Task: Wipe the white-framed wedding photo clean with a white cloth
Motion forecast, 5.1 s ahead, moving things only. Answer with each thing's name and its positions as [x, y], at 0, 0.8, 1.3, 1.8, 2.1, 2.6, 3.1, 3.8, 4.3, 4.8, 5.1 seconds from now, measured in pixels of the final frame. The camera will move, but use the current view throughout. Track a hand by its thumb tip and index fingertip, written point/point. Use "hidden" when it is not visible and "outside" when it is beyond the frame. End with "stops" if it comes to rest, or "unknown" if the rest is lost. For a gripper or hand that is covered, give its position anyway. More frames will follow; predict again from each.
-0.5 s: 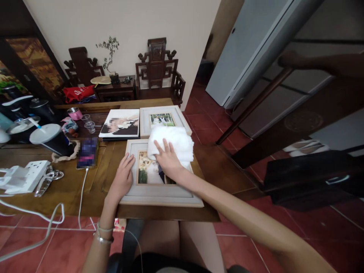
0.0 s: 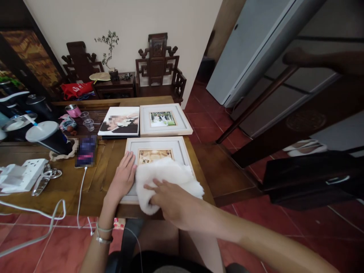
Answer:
fluffy white cloth: [167, 180] [167, 179] [153, 182] [197, 184] [162, 173] [193, 179] [208, 196] [205, 182] [175, 136] [185, 142] [197, 171]
left hand: [136, 166]/[136, 155] [134, 165]/[136, 155] [129, 162]/[135, 156] [135, 166]/[138, 158] [134, 166]/[138, 158] [134, 166]/[138, 158] [135, 168]/[140, 160] [135, 167]/[139, 160] [135, 166]/[139, 160] [130, 167]/[138, 159] [130, 167]/[138, 159]
right hand: [161, 203]/[152, 206] [158, 207]/[154, 204] [134, 212]/[133, 208] [183, 209]/[174, 209] [147, 198]/[143, 193] [175, 201]/[166, 199] [184, 215]/[181, 216] [192, 205]/[185, 204] [163, 153]/[156, 151] [180, 156]/[171, 158] [201, 198]/[186, 202]

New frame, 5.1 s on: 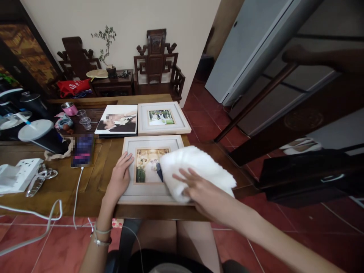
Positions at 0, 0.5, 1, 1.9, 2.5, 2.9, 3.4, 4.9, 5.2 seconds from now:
fluffy white cloth: [195, 171] [178, 140] [179, 184] [179, 173] [179, 166] [177, 157] [175, 178] [171, 186] [196, 187]
right hand: [198, 198]/[184, 202] [174, 155]/[167, 156] [180, 212]/[166, 210] [180, 197]/[164, 196] [178, 190]/[163, 190] [175, 176]/[163, 174] [167, 205]/[156, 202] [161, 218]/[157, 213] [180, 216]/[169, 210]

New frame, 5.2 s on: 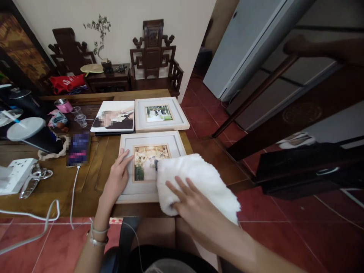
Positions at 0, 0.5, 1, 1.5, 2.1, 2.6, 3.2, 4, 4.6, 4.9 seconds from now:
fluffy white cloth: [195, 184] [180, 184] [163, 185] [195, 160] [186, 163] [155, 135] [195, 159] [194, 176] [192, 164] [192, 168]
left hand: [124, 167]/[135, 157] [126, 166]/[139, 156] [130, 162]/[137, 151] stops
right hand: [179, 214]/[168, 208] [170, 215]/[164, 212] [155, 215]/[151, 213] [192, 178]/[179, 178] [200, 186]/[179, 185] [151, 147]/[146, 149] [195, 178]/[180, 181] [194, 199]/[178, 199] [184, 187]/[172, 182] [189, 184]/[173, 181]

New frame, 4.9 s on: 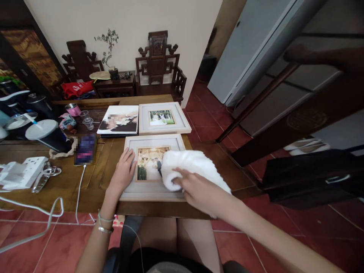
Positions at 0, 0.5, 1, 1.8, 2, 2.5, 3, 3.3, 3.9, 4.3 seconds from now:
fluffy white cloth: [192, 169] [192, 171] [178, 135] [182, 163] [179, 137] [191, 186] [174, 139] [184, 181] [169, 138] [170, 180]
right hand: [189, 185]/[173, 182] [188, 195]/[173, 191] [174, 150]/[166, 149] [175, 181]/[165, 178] [170, 152]/[166, 150] [177, 209]/[167, 202] [166, 157]/[161, 155] [180, 206]/[167, 203] [159, 158]/[155, 156] [163, 202]/[154, 199]

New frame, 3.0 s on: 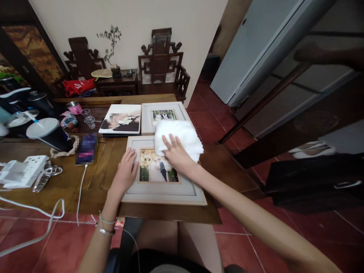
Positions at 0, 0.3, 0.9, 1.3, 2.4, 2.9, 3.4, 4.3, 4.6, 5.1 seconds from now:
fluffy white cloth: [178, 140] [189, 183] [173, 139] [174, 182] [155, 138] [158, 177] [160, 184] [197, 182] [182, 184] [218, 180]
left hand: [138, 162]/[139, 153] [138, 162]/[139, 153] [138, 162]/[139, 153] [138, 161]/[139, 153] [137, 159]/[136, 146] [134, 158]/[137, 148] [136, 159]/[139, 153] [138, 161]/[140, 154] stops
right hand: [169, 157]/[164, 156] [184, 210]/[170, 206] [163, 159]/[158, 157] [167, 205]/[157, 201] [146, 155]/[140, 154] [147, 204]/[144, 201] [150, 215]/[143, 206] [192, 208]/[181, 212] [168, 211]/[160, 209] [213, 201]/[199, 203]

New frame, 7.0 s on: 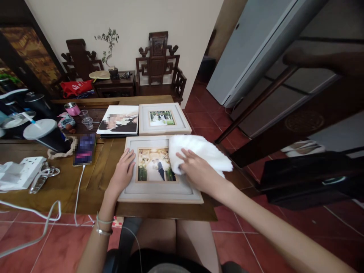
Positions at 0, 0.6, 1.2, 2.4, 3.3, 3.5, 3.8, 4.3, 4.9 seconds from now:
fluffy white cloth: [197, 154] [182, 136] [185, 176] [174, 141] [164, 141] [166, 160] [160, 173] [151, 155] [152, 184]
left hand: [134, 162]/[137, 154] [134, 162]/[137, 154] [135, 162]/[138, 154] [135, 162]/[138, 154] [135, 162]/[137, 153] [135, 162]/[137, 153] [133, 161]/[137, 153] [132, 160]/[132, 146] [130, 158]/[134, 151]
right hand: [189, 174]/[182, 175] [182, 153]/[171, 152] [180, 192]/[169, 191] [167, 157]/[161, 156] [155, 158]/[151, 159] [156, 182]/[151, 182] [152, 192]/[147, 192] [137, 174]/[133, 173] [129, 206]/[131, 201]

